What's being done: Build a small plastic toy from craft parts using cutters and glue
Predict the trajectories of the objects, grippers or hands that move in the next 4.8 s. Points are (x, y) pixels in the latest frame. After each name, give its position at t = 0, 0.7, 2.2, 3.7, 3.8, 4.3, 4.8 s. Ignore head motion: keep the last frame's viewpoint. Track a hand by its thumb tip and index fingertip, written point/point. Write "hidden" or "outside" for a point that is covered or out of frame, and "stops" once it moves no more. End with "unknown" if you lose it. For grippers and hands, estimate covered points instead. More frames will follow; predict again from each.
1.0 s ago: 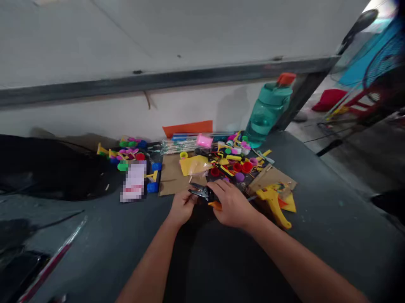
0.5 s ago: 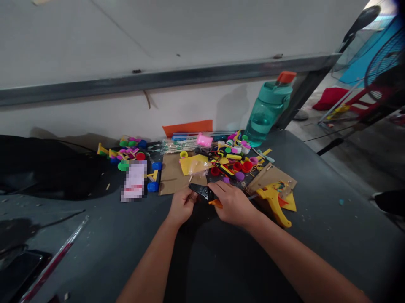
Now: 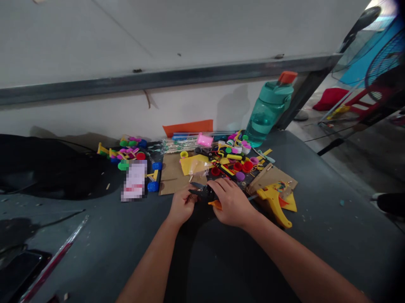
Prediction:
orange-handled black cutters: (209, 195) (209, 189) (195, 194) stops
small pale wooden stick pieces: (192, 191) (162, 177) (204, 185) (204, 180) (204, 179) (184, 172) (226, 194)
left hand: (197, 193)/(201, 198) (165, 177)/(170, 181) (205, 189)/(209, 196) (201, 186)/(203, 192) (200, 185)/(203, 190) (183, 178)/(185, 178) (222, 199)/(224, 200)
right hand: (216, 204)/(207, 184) (210, 197)/(211, 177) (204, 180)/(204, 181) (206, 178)/(205, 176) (206, 178)/(205, 174) (233, 172)/(232, 163) (262, 205)/(278, 198)

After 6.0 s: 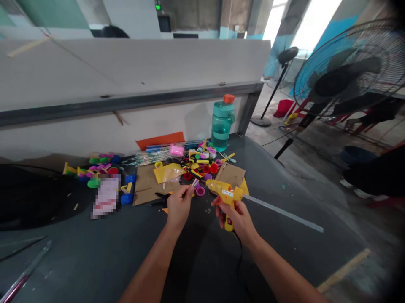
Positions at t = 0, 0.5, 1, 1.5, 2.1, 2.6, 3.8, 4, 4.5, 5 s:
yellow hot glue gun: (227, 194) (219, 199) (217, 199) (217, 200) (217, 201) (218, 200) (221, 198) (222, 198) (220, 199) (229, 189)
right hand: (220, 202)/(215, 205) (214, 210)/(211, 211) (213, 212)/(210, 211) (212, 213)/(210, 213) (213, 214)/(211, 217) (213, 212)/(212, 217) (216, 210)/(216, 216) (216, 210)/(215, 215) (214, 211)/(214, 215) (225, 197)/(225, 197)

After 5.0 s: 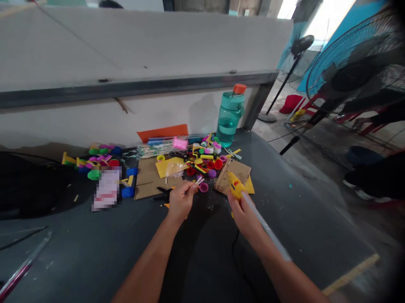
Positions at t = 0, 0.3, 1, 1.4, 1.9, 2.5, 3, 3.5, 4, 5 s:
yellow hot glue gun: (237, 187) (236, 184) (237, 178) stops
small pale wooden stick pieces: (198, 181) (196, 180) (206, 192) (212, 197) (213, 198) (213, 198) (214, 196) stops
left hand: (196, 186)/(199, 189) (193, 185)/(196, 188) (202, 194)/(201, 203) (208, 199)/(206, 208) (210, 199)/(209, 207) (211, 198)/(210, 208) (209, 195)/(209, 206) (202, 190)/(196, 204) (205, 195)/(205, 199) (213, 193)/(213, 203)
right hand: (231, 195)/(230, 195) (234, 193)/(242, 188) (216, 197)/(214, 184) (217, 199)/(214, 191) (219, 197)/(217, 194) (219, 198)/(217, 196) (220, 197)/(218, 195) stops

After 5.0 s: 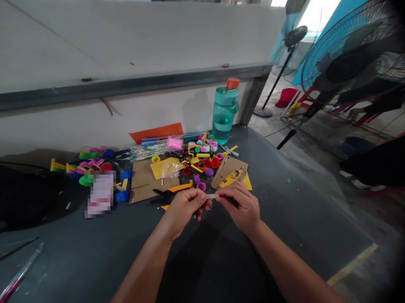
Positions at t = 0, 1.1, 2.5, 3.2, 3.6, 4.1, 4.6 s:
left hand: (209, 194)/(210, 204) (206, 198)/(209, 191) (204, 199)/(209, 196) (210, 199)/(214, 197) (206, 201)/(209, 192) (206, 200)/(210, 198) (206, 200)/(211, 197)

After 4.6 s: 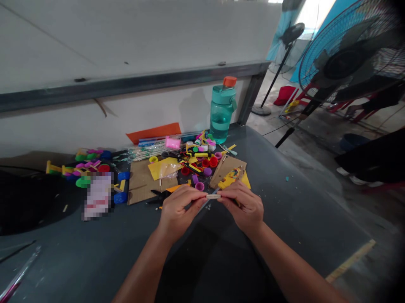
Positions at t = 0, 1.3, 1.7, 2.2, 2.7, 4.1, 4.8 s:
orange-handled black cutters: (162, 196) (162, 196) (162, 196) (162, 196) (162, 196) (227, 183) (226, 184)
small pale wooden stick pieces: (213, 196) (213, 195) (211, 196) (180, 182) (150, 179) (202, 197) (204, 199)
left hand: (203, 200)/(208, 197) (199, 196)/(203, 188) (204, 196)/(205, 204) (173, 185)/(175, 189) (143, 185)/(145, 184) (197, 197)/(198, 200) (199, 199)/(201, 202)
right hand: (220, 198)/(217, 194) (221, 196)/(217, 193) (219, 197)/(214, 193) (223, 192)/(217, 187) (175, 227)/(175, 196) (213, 197)/(213, 187) (210, 197)/(214, 189)

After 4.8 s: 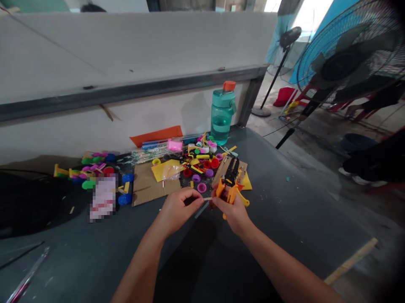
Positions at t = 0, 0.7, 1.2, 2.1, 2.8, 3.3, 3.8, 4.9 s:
orange-handled black cutters: (228, 183) (229, 183) (224, 189) (205, 197) (205, 197) (205, 197) (213, 194) (135, 235)
small pale wooden stick pieces: (207, 199) (208, 199) (209, 201) (191, 185) (191, 186) (191, 186) (192, 186) (145, 189)
left hand: (202, 199)/(204, 202) (204, 201)/(206, 196) (209, 205)/(210, 201) (191, 192)/(193, 186) (191, 193)/(193, 190) (190, 193)/(193, 190) (191, 193)/(193, 189) (145, 188)/(147, 193)
right hand: (213, 197)/(216, 189) (213, 198)/(214, 191) (212, 201)/(212, 191) (208, 210)/(208, 192) (208, 209)/(210, 193) (209, 210)/(209, 193) (208, 202)/(214, 195) (168, 194)/(162, 179)

